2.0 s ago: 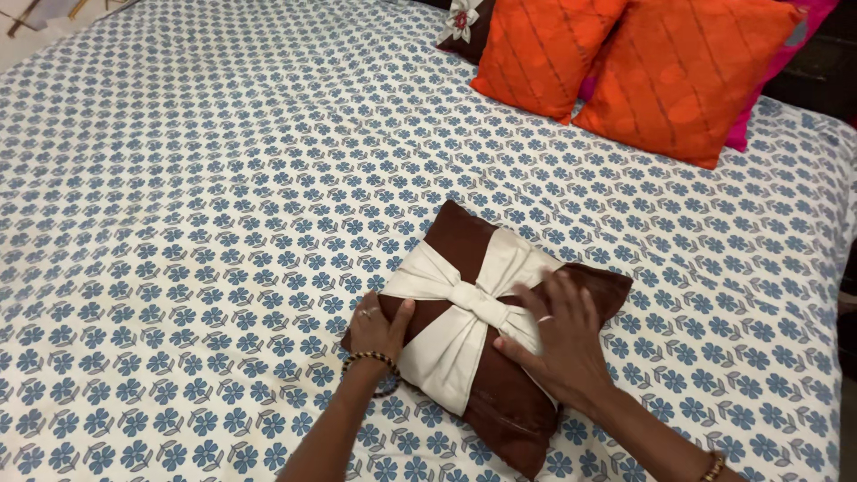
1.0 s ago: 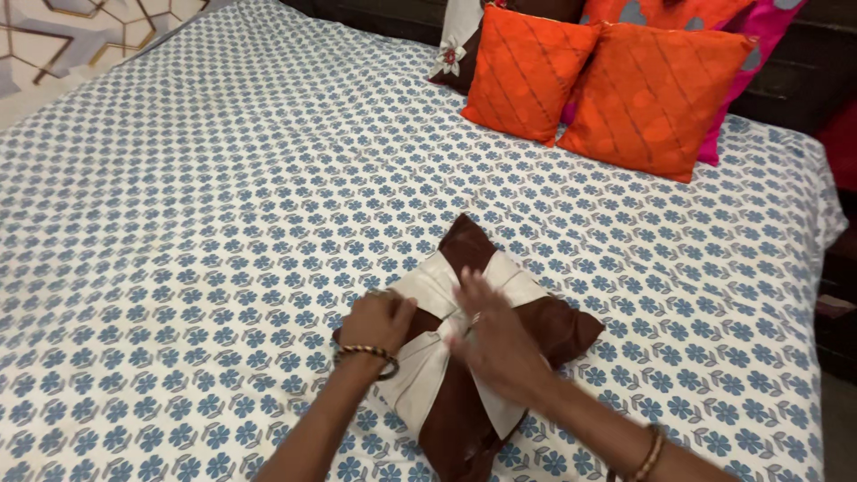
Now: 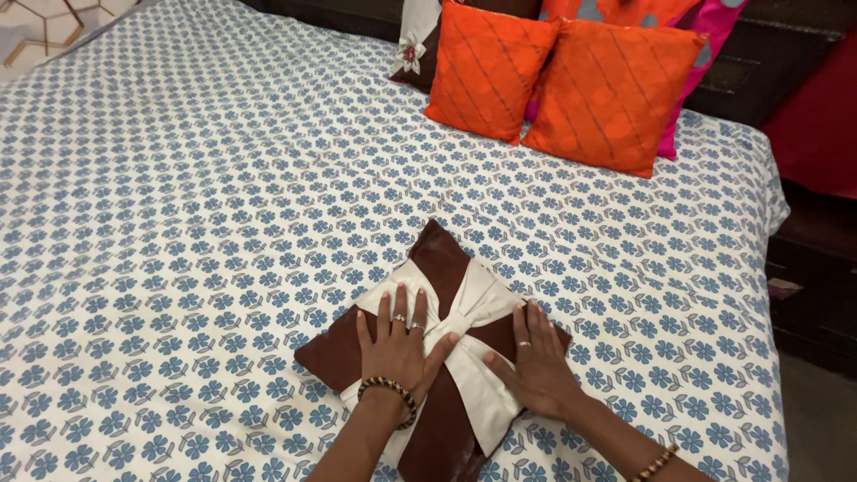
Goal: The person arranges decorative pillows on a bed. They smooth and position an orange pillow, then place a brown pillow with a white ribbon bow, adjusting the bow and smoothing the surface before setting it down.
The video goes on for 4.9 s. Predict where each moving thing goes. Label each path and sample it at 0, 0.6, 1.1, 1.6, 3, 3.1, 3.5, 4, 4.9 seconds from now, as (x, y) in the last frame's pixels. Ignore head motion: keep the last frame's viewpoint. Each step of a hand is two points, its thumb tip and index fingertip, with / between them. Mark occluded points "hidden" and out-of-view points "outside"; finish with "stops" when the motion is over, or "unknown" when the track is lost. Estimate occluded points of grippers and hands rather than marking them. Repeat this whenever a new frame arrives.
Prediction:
brown pillow with white ribbon bow: (439, 345) (439, 341) (435, 342) (444, 355) (449, 353) (448, 354) stops
left hand: (454, 336)/(417, 291) (443, 340)/(410, 292) (449, 346)/(410, 298) (376, 341)/(319, 348) (455, 308)/(422, 274) (454, 310)/(422, 275) (420, 302)/(390, 284) (466, 283)/(442, 266) (394, 286)/(360, 284)
right hand: (485, 355)/(523, 305) (426, 340)/(433, 289) (469, 321)/(481, 282) (542, 337)/(545, 330) (510, 300)/(531, 277) (516, 300)/(538, 281) (509, 305)/(537, 268) (468, 317)/(478, 282) (465, 319)/(475, 283)

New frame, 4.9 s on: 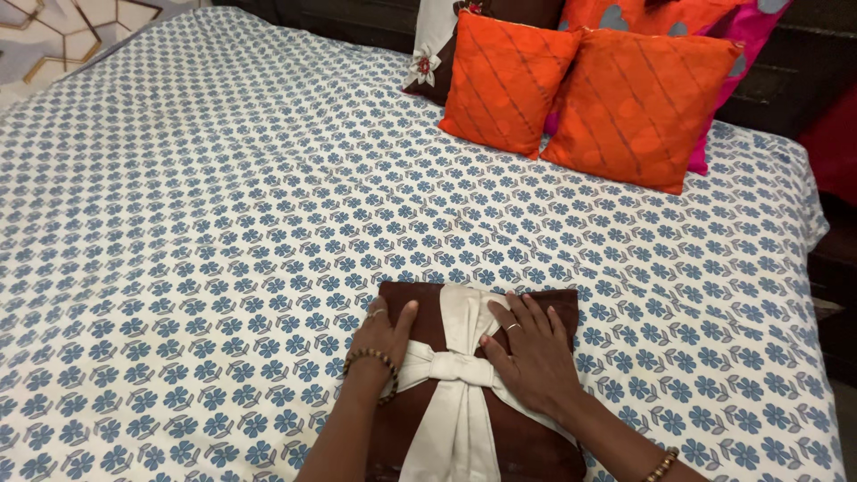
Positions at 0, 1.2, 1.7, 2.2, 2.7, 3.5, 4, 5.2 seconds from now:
brown pillow with white ribbon bow: (471, 383) (479, 350) (473, 353) (466, 354) (478, 340) stops
left hand: (413, 303)/(377, 299) (472, 334)/(418, 304) (401, 346)/(354, 330) (408, 351)/(364, 363) (488, 316)/(452, 280) (410, 380)/(368, 351) (435, 355)/(405, 327) (448, 329)/(432, 299)
right hand: (487, 341)/(497, 303) (498, 330)/(530, 292) (494, 343)/(516, 303) (520, 343)/(548, 308) (531, 352)/(551, 351) (490, 377)/(545, 312) (545, 369)/(553, 387) (460, 360)/(459, 315)

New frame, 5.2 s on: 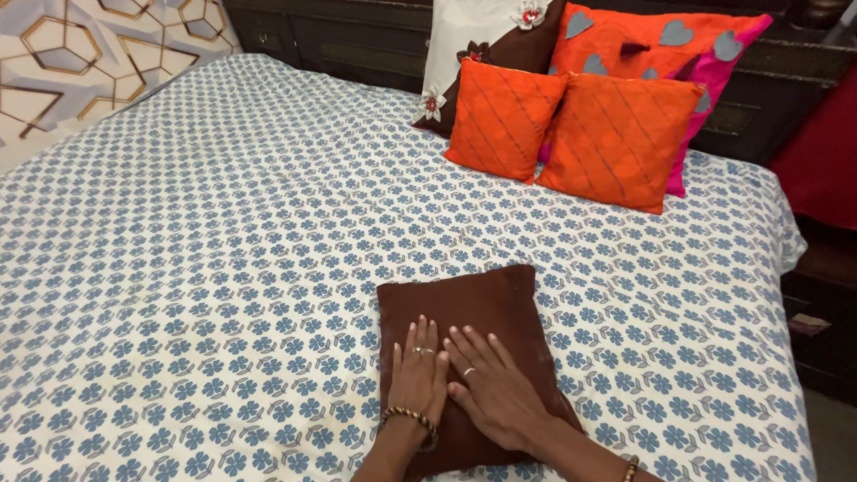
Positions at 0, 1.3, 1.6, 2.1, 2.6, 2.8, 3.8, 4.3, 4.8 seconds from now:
brown pillow with white ribbon bow: (469, 364) (460, 381) stops
left hand: (442, 351)/(428, 322) (451, 355)/(432, 313) (438, 349)/(416, 314) (439, 328)/(414, 301) (454, 305)/(427, 286) (442, 312)/(412, 295) (392, 357)/(365, 352) (393, 375)/(384, 380) (417, 377)/(385, 347)
right hand: (450, 380)/(451, 337) (421, 339)/(420, 314) (438, 310)/(447, 291) (466, 314)/(489, 292) (489, 339)/(520, 314) (488, 339)/(519, 313) (500, 340)/(525, 316) (394, 415)/(410, 356) (437, 391)/(462, 340)

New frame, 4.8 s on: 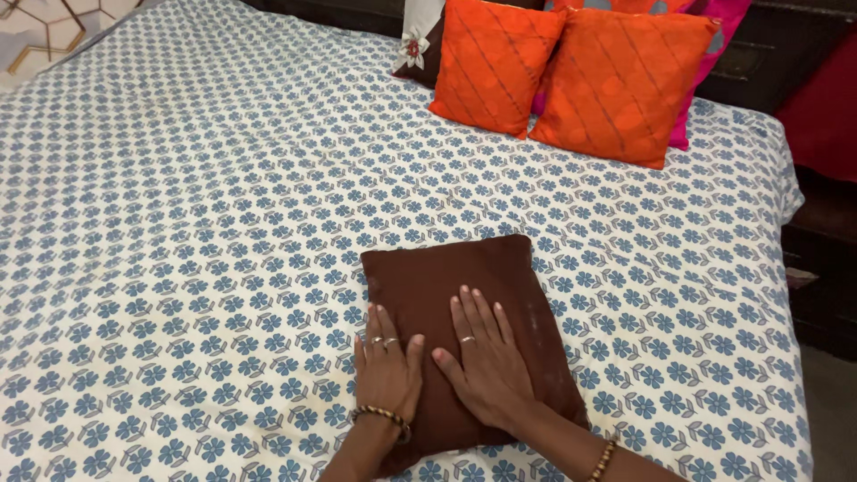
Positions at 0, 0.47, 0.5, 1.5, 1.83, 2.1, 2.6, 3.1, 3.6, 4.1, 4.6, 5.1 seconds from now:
brown pillow with white ribbon bow: (463, 341) (463, 341) (463, 341) (448, 327) (449, 334) (438, 327) stops
left hand: (414, 339)/(378, 310) (438, 346)/(413, 306) (439, 349)/(413, 307) (363, 330)/(353, 314) (460, 319)/(429, 285) (434, 312)/(387, 287) (382, 355)/(342, 343) (447, 311)/(412, 280) (416, 308)/(377, 283) (397, 312)/(372, 327) (462, 265)/(439, 244) (404, 255)/(381, 248)
right hand: (437, 351)/(460, 298) (456, 360)/(486, 305) (459, 366)/(490, 310) (516, 378)/(532, 361) (474, 342)/(474, 310) (463, 350)/(460, 308) (465, 351)/(463, 306) (467, 363)/(466, 316) (468, 366)/(464, 321) (464, 336)/(472, 295) (472, 304)/(478, 268) (472, 308)/(476, 270)

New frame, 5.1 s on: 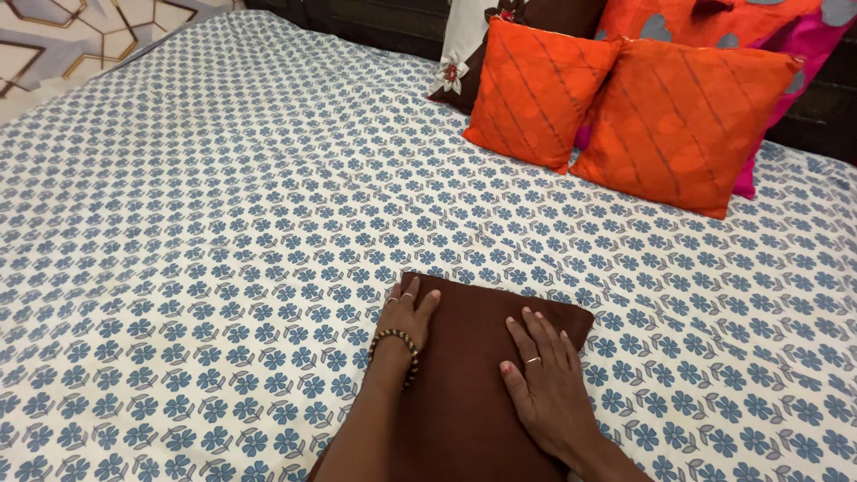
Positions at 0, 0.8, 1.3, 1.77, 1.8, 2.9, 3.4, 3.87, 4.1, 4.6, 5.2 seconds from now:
brown pillow with white ribbon bow: (469, 386) (482, 397) (500, 398) stops
left hand: (436, 290)/(411, 278) (403, 372)/(386, 393) (427, 340)/(412, 310) (443, 350)/(428, 311) (443, 351)/(428, 312) (472, 333)/(443, 303) (449, 355)/(439, 316) (449, 379)/(440, 338) (451, 378)/(441, 337) (483, 413)/(471, 355) (553, 413)/(515, 353)
right hand: (507, 363)/(515, 319) (524, 332)/(579, 313) (439, 353)/(446, 322) (427, 329)/(455, 300) (429, 327)/(456, 299) (538, 325)/(564, 309) (532, 340)/(548, 309) (461, 425)/(486, 352) (486, 401)/(517, 333) (574, 423)/(591, 376) (587, 409)/(605, 383)

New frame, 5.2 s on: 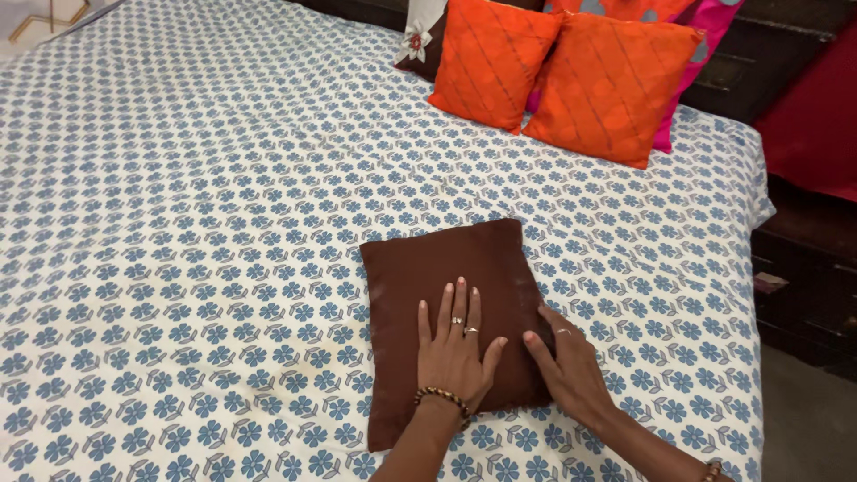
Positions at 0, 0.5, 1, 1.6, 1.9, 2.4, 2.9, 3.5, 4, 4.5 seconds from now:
brown pillow with white ribbon bow: (455, 324) (457, 315) (460, 324) (450, 309) (441, 314) (455, 293) (495, 378) (490, 334) (485, 331) (476, 298)
left hand: (501, 336)/(467, 288) (439, 365)/(389, 320) (385, 333)/(368, 330) (444, 314)/(432, 278) (423, 335)/(388, 290) (366, 352)/(375, 324) (376, 257)/(374, 255) (372, 201)/(372, 206) (409, 252)/(397, 276) (464, 271)/(452, 236)
right hand: (529, 330)/(547, 312) (509, 332)/(534, 303) (550, 324)/(558, 316) (451, 375)/(466, 316) (473, 413)/(482, 341) (543, 338)/(531, 312) (589, 249)/(585, 256) (584, 228)/(564, 234) (579, 207)/(555, 214) (477, 270)/(479, 247)

